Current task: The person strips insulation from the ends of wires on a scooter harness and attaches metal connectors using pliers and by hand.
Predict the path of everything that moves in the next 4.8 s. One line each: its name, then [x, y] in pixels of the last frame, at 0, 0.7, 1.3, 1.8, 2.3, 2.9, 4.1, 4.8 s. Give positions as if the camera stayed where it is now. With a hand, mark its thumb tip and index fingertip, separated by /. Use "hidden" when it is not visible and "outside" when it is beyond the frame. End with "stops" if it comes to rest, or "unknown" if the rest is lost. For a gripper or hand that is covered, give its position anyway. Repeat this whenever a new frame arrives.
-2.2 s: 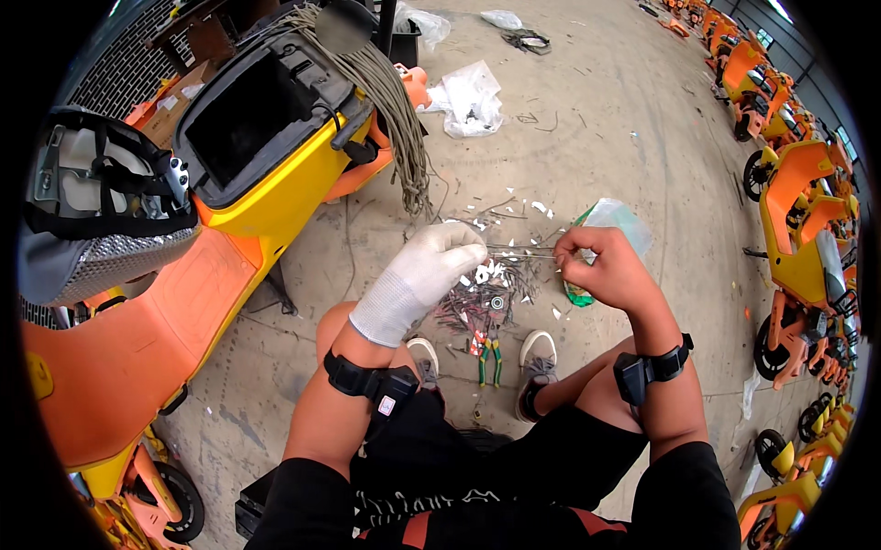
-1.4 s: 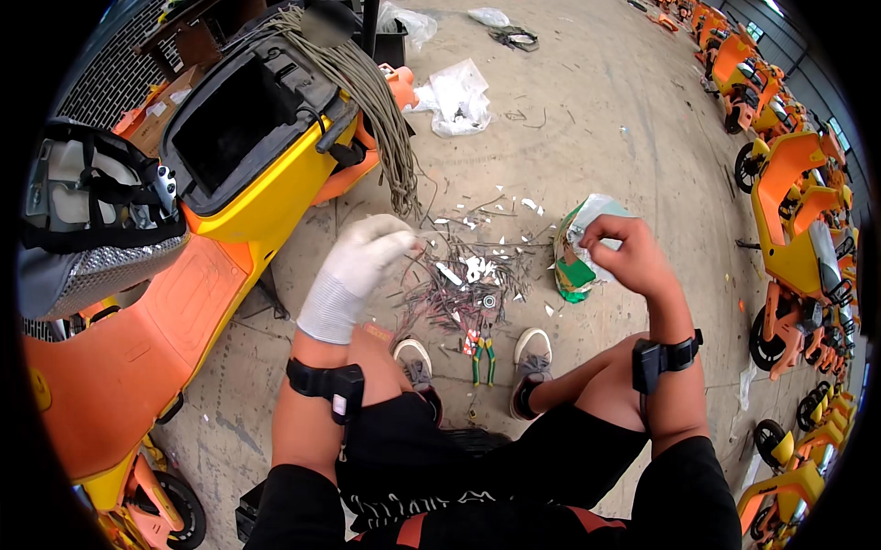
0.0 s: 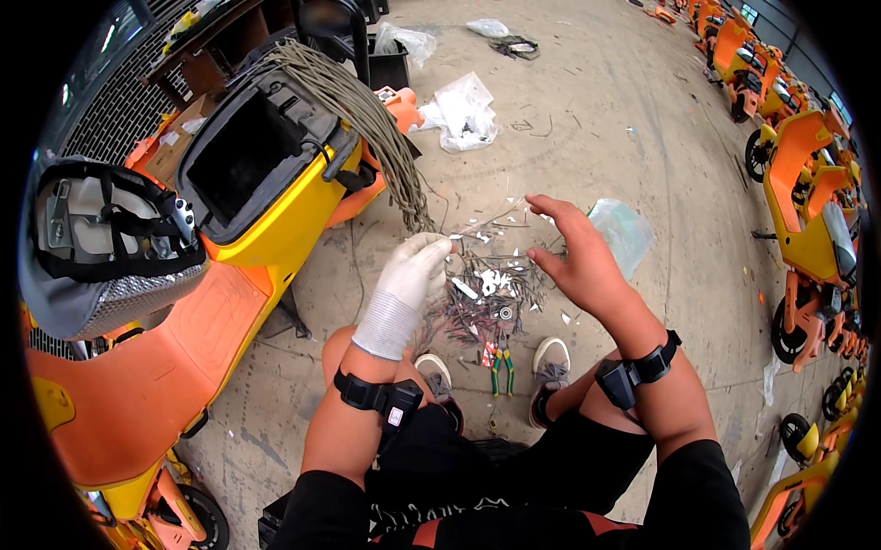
thin gray wire piece: [490, 221] [490, 257] [498, 258] [496, 266] [487, 242] [488, 261] [495, 219] [485, 258]
left hand: [446, 243]/[453, 251] [466, 264]/[471, 272] [473, 262]/[475, 253] [460, 266]/[465, 252] [454, 255]/[457, 264] [456, 269]/[458, 277] [427, 244]/[430, 251] [453, 263]/[453, 271]
right hand: [535, 255]/[529, 220] [523, 260]/[508, 250] [519, 264]/[518, 277] [521, 265]/[512, 284] [524, 276]/[518, 234] [516, 263]/[516, 256] [557, 216]/[566, 194] [514, 265]/[510, 247]

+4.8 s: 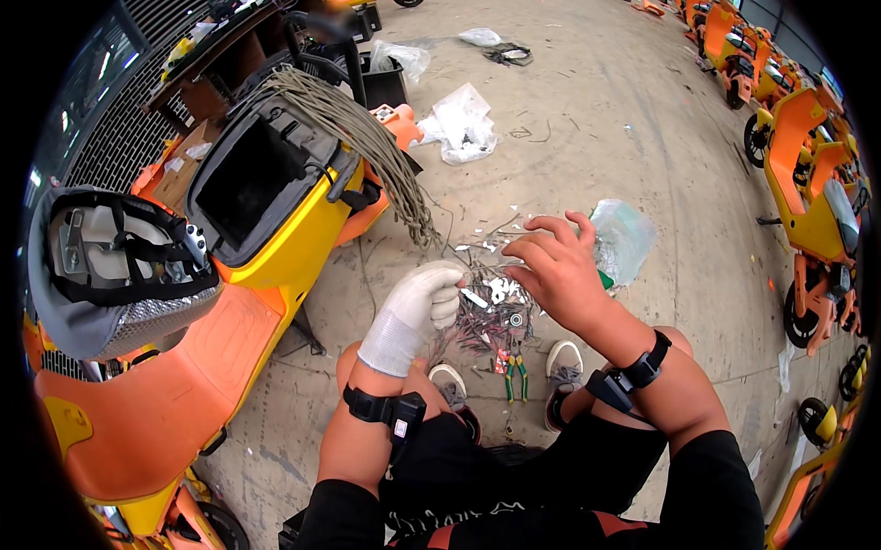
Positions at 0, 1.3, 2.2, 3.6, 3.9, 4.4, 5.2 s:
thin gray wire piece: [487, 267] [488, 234] [491, 266] [481, 251] [485, 266] [489, 273] [484, 239]
left hand: [456, 274]/[457, 282] [430, 251]/[434, 255] [457, 271]/[460, 279] [442, 258]/[447, 268] [450, 263]/[451, 274] [449, 260]/[451, 260] [438, 253]/[443, 260]
right hand: [516, 272]/[510, 255] [543, 242]/[545, 217] [519, 263]/[521, 254] [520, 273]/[512, 244] [522, 267]/[518, 257] [517, 270]/[520, 294] [526, 267]/[525, 228]

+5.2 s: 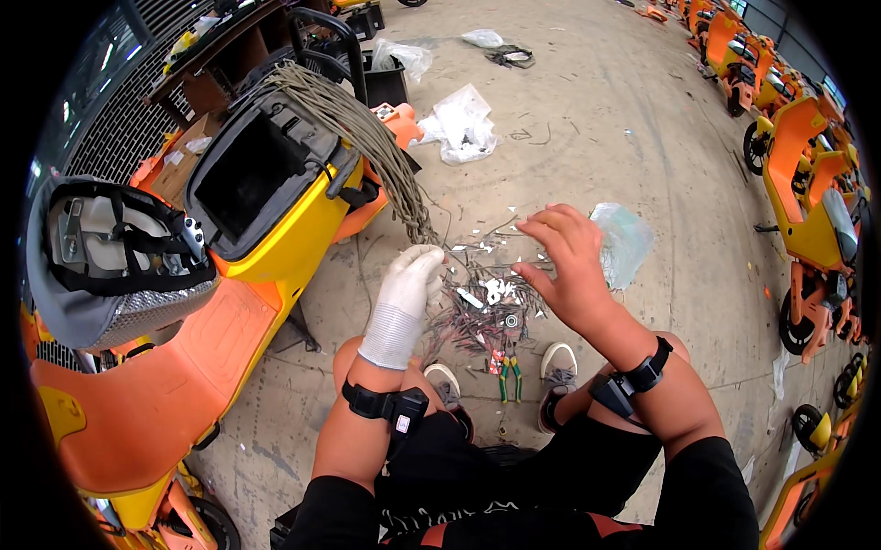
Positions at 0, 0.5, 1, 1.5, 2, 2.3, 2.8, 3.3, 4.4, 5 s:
thin gray wire piece: [482, 238] [484, 267] [492, 265] [486, 253] [479, 245] [484, 263] stops
left hand: [436, 251]/[441, 259] [442, 261]/[444, 272] [455, 261]/[461, 266] [449, 256]/[448, 256] [439, 254]/[443, 265] [442, 258]/[445, 268] [444, 256]/[447, 265] [440, 256]/[444, 263] [443, 260]/[441, 252] [446, 257]/[450, 268]
right hand: [523, 267]/[524, 228] [520, 271]/[521, 262] [528, 263]/[525, 277] [526, 256]/[528, 265] [521, 265]/[517, 238] [523, 264]/[521, 253] [525, 264]/[524, 252] [512, 290]/[511, 260] [527, 253]/[520, 255] [520, 274]/[517, 255]

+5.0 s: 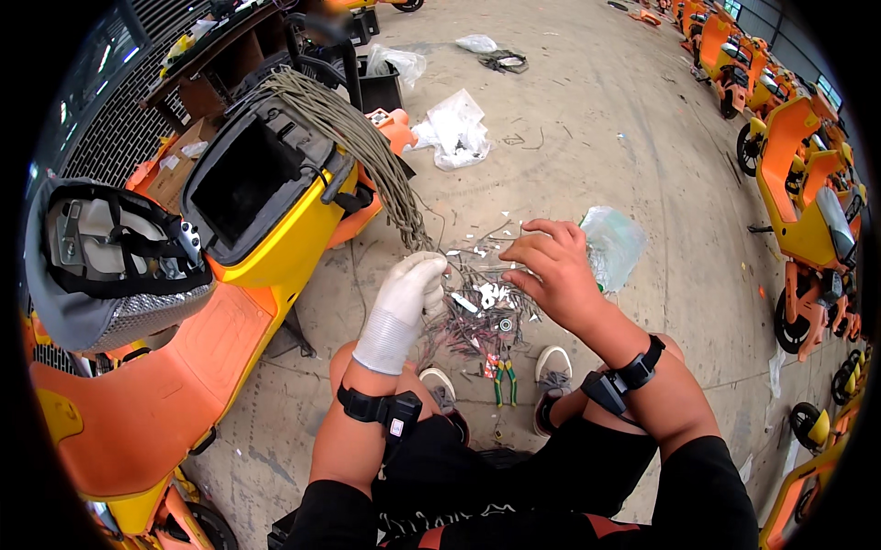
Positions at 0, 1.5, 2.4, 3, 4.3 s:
thin gray wire piece: [476, 263] [476, 242] [482, 256] [485, 253] [476, 269]
right hand: [513, 278]/[509, 259] [523, 271]/[518, 233] [526, 255]/[533, 263] [531, 246]/[523, 259] [512, 268]/[512, 254]

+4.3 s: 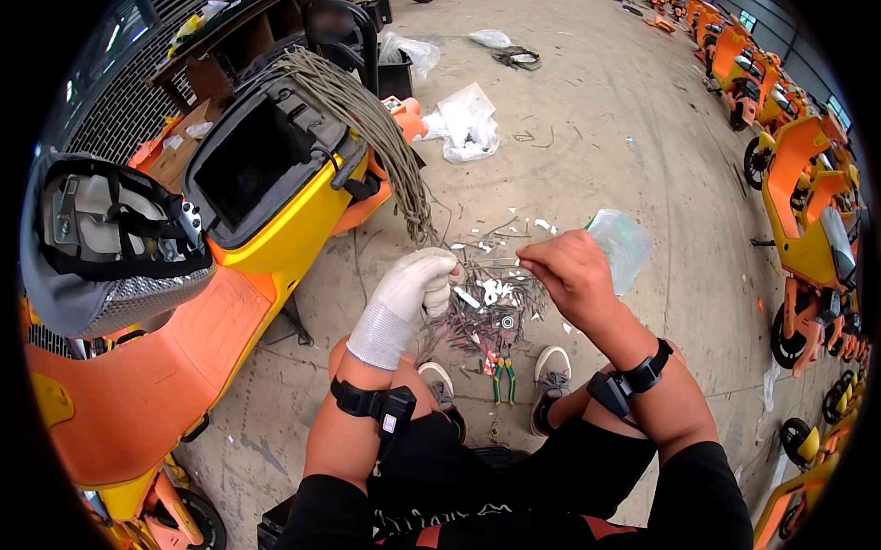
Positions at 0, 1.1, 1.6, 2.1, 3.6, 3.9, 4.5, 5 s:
thin gray wire piece: [489, 265] [502, 266] [501, 272] [498, 276] [498, 297] [496, 295] [496, 295] [480, 274]
left hand: [448, 258]/[453, 274] [462, 266]/[465, 263] [460, 267]/[463, 263] [456, 266]/[459, 258] [461, 278]/[463, 272] [459, 278]/[461, 271] [460, 279]/[462, 271] [433, 251]/[431, 245]
right hand: [526, 267]/[527, 253] [545, 259]/[550, 281] [541, 271]/[550, 294] [536, 283]/[545, 305] [528, 330]/[542, 345] [525, 325]/[535, 341] [522, 338]/[531, 347] [521, 308]/[522, 323]

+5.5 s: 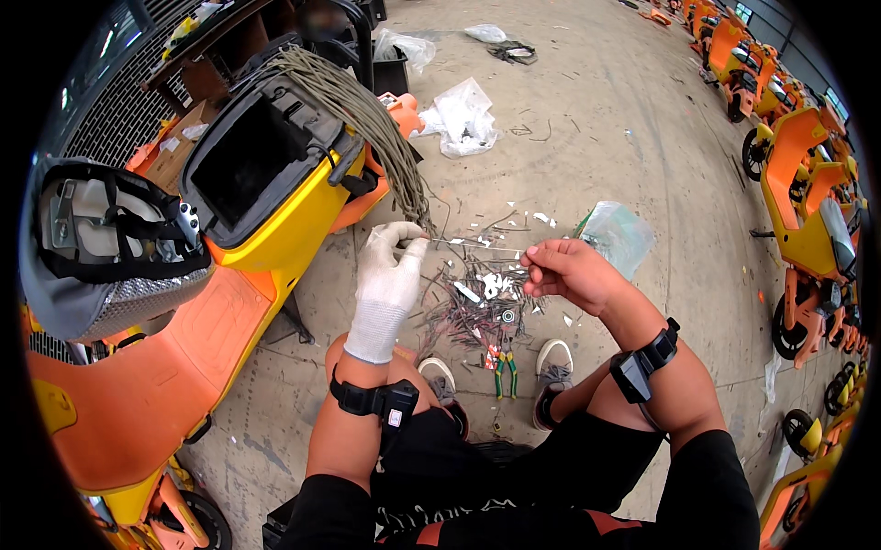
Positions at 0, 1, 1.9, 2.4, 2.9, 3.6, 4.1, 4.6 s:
thin gray wire piece: [476, 246] [478, 238] [487, 253] [492, 257] [490, 257] [484, 246] [485, 247] [492, 251]
left hand: [421, 240]/[417, 237] [413, 233]/[413, 233] [441, 255]/[447, 254] [441, 254]/[444, 249] [435, 248]/[436, 242] stops
right hand: [532, 248]/[525, 264] [536, 234]/[531, 262] [523, 255]/[527, 247] [526, 247]/[526, 275] [531, 242]/[529, 276] [529, 252]/[529, 246] [532, 244]/[529, 265] [537, 235]/[540, 275]

